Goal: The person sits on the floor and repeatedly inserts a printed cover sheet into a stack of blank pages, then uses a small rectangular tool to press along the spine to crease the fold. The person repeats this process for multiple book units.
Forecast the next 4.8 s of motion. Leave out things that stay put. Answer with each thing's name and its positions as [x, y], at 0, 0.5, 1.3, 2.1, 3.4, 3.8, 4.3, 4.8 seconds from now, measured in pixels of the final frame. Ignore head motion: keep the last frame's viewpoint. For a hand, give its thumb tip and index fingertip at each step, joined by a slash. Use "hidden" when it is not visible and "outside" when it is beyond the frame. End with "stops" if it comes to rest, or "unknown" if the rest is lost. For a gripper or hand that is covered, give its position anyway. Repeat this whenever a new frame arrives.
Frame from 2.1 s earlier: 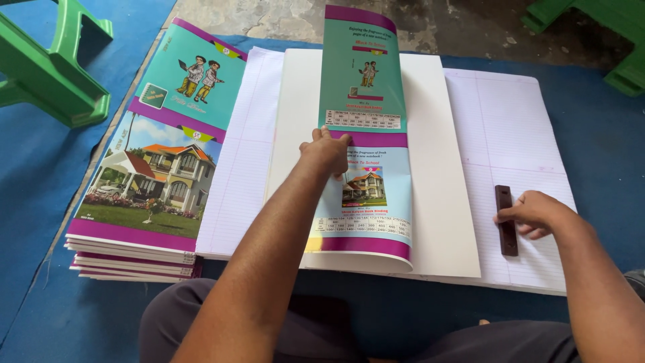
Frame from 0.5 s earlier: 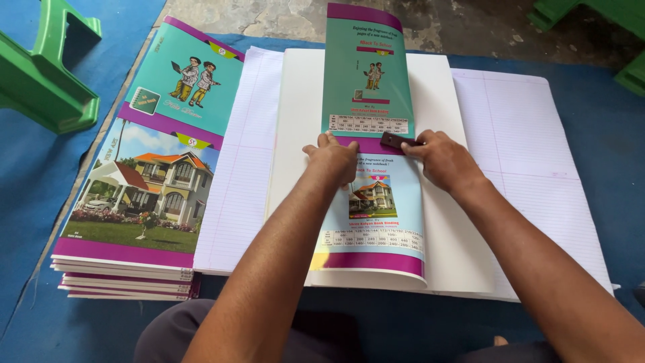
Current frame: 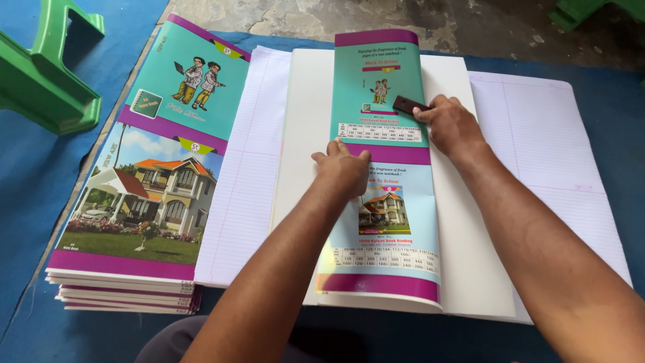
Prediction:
dark brown rectangular creasing tool: [416, 108] [409, 73] [410, 56] [414, 107] [415, 174] [416, 179] [417, 212] [420, 246]
right hand: [417, 116]/[418, 116] [413, 77]/[418, 82] [422, 70]/[412, 57] [431, 120]/[417, 103] [436, 177]/[416, 161] [438, 186]/[417, 169] [441, 215]/[420, 201] [434, 239]/[425, 239]

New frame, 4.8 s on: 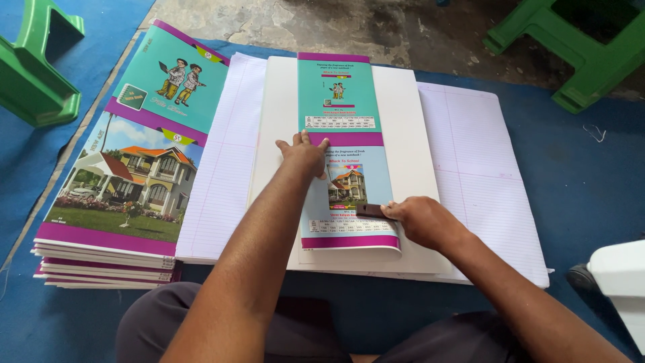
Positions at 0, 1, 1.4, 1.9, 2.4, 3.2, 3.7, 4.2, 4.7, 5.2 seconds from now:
dark brown rectangular creasing tool: [378, 211] [385, 264] [394, 260] [462, 220] [463, 229] [472, 229] stops
printed teal and purple notebook cover with pages: [343, 139] [342, 143] [342, 145] [343, 144] [343, 144] [347, 145] [344, 139] [330, 143] [307, 93] [227, 95]
left hand: [325, 181]/[330, 137] [323, 177]/[316, 158] [326, 203]/[307, 175] [327, 201]/[308, 177] [327, 201]/[310, 177] [325, 199]/[310, 176] [386, 174]/[355, 164] [361, 171]/[350, 164] [295, 128]/[297, 117] [180, 112]/[184, 72]
right hand: [391, 209]/[384, 212] [399, 255]/[386, 252] [409, 259]/[394, 243] [458, 223]/[462, 203] [448, 219]/[456, 206] [392, 218]/[394, 202] [379, 220]/[378, 197] [370, 218]/[369, 191] [374, 222]/[382, 189] [385, 213]/[391, 186]

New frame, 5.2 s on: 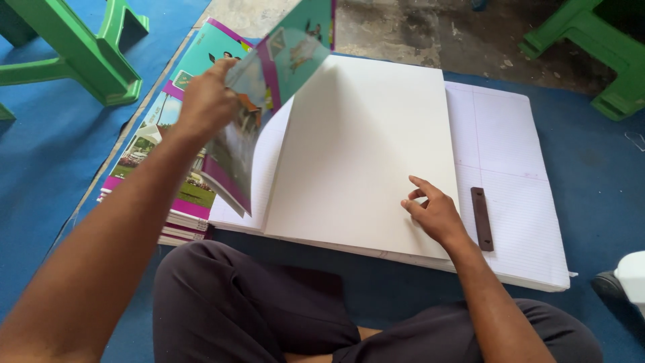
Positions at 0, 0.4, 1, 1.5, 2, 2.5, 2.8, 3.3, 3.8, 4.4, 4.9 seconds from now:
printed teal and purple notebook cover with pages: [265, 81] [209, 94] [200, 108] stops
printed teal and purple notebook cover with pages: [365, 153] [365, 153] [365, 153] [365, 153] [365, 153] [369, 150] [372, 150] [376, 144] stops
left hand: [224, 93]/[230, 60] [172, 101]/[175, 68] [166, 126]/[155, 104] [252, 150]/[238, 131] [300, 183]/[288, 163] [301, 182]/[283, 161] [301, 183]/[281, 162] [280, 161]/[274, 158] [281, 163]/[285, 182] [275, 157]/[278, 161] [279, 159]/[278, 150]
right hand: [403, 202]/[412, 178] [406, 206]/[413, 180] [410, 206]/[416, 182] [440, 199]/[461, 185] [438, 198]/[459, 197] [444, 202]/[459, 190] [446, 195]/[462, 175] [458, 185]/[469, 168] [462, 187]/[464, 176] stops

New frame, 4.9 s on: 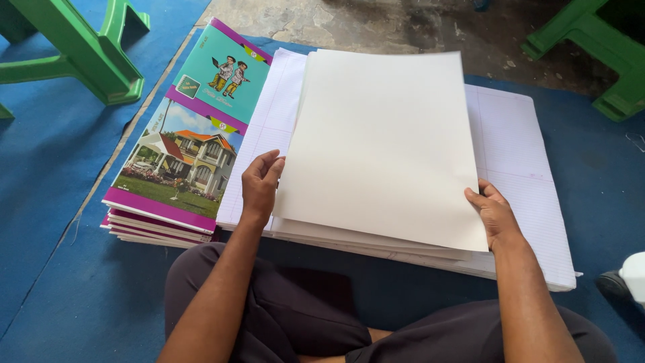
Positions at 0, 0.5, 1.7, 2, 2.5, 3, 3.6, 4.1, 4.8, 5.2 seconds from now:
printed teal and purple notebook cover with pages: [381, 146] [371, 151] [397, 154] [391, 155] [404, 151] [410, 133] [407, 124] [401, 118] [396, 128] [394, 132]
left hand: [280, 162]/[278, 153] [286, 173]/[292, 166] [313, 178]/[308, 164] [320, 181]/[314, 166] [327, 185]/[319, 173] [348, 163]/[354, 160] [378, 148]/[373, 157] [372, 148]/[370, 159] [364, 159]/[346, 160] [354, 161]/[344, 152]
right hand: [465, 190]/[465, 180] [449, 195]/[456, 188] [482, 168]/[482, 165] [459, 165]/[455, 152] [412, 187]/[413, 168] [404, 200]/[403, 182] [389, 204]/[391, 185] [408, 131]/[427, 103] [401, 141]/[419, 116] [397, 147]/[414, 121]

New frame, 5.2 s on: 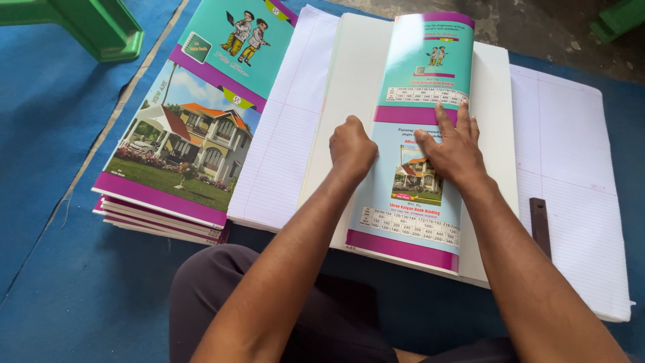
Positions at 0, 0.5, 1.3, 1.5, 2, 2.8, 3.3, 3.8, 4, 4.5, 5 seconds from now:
dark brown rectangular creasing tool: [540, 229] [540, 229] [540, 229] [540, 229] [540, 229] [540, 229] [540, 229] [513, 242] [516, 236] [468, 162] [438, 173]
printed teal and purple notebook cover with pages: [415, 117] [418, 118] [415, 123] [414, 125] [408, 132] [401, 137] [405, 138] [395, 134] stops
left hand: [369, 146]/[359, 135] [364, 142]/[360, 135] [387, 155]/[389, 142] [385, 154]/[388, 144] [374, 166]/[396, 131] [374, 176]/[376, 148] [375, 180]/[381, 134] [365, 172]/[374, 126] [362, 172]/[372, 126] [364, 173]/[374, 127] [366, 179]/[376, 128]
right hand: [417, 134]/[439, 106] [415, 136]/[437, 108] [413, 136]/[433, 112] [429, 127]/[437, 112] [423, 136]/[439, 111] [414, 137]/[426, 121] [485, 160]/[487, 156] [499, 238]/[518, 236] [506, 233]/[515, 223] [456, 176]/[446, 155] [443, 184]/[420, 178]

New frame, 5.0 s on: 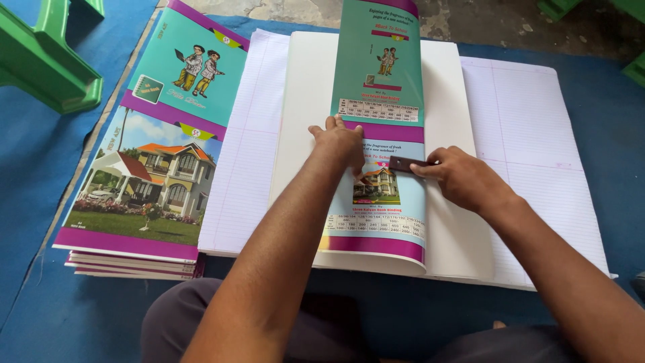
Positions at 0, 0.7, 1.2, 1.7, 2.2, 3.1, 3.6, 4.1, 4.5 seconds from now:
dark brown rectangular creasing tool: [413, 165] [418, 102] [416, 67] [418, 44] [413, 61] [401, 171] [399, 228] [399, 263] [457, 232]
printed teal and purple notebook cover with pages: [379, 132] [382, 143] [385, 154] [386, 161] [383, 154] [373, 133] [369, 131] [363, 128] [357, 126]
left hand: [358, 179]/[360, 128] [359, 190]/[360, 140] [360, 206]/[360, 148] [360, 218]/[362, 155] [362, 208]/[362, 147] [354, 177]/[354, 127] [350, 175]/[350, 123] [347, 163]/[345, 145] [335, 157]/[339, 143]
right hand: [434, 172]/[410, 171] [424, 119]/[419, 121] [423, 86]/[423, 89] [425, 60]/[428, 67] [438, 92]/[423, 71] [411, 180]/[397, 169] [413, 225]/[393, 219] [417, 257]/[394, 245] [442, 221]/[429, 193]

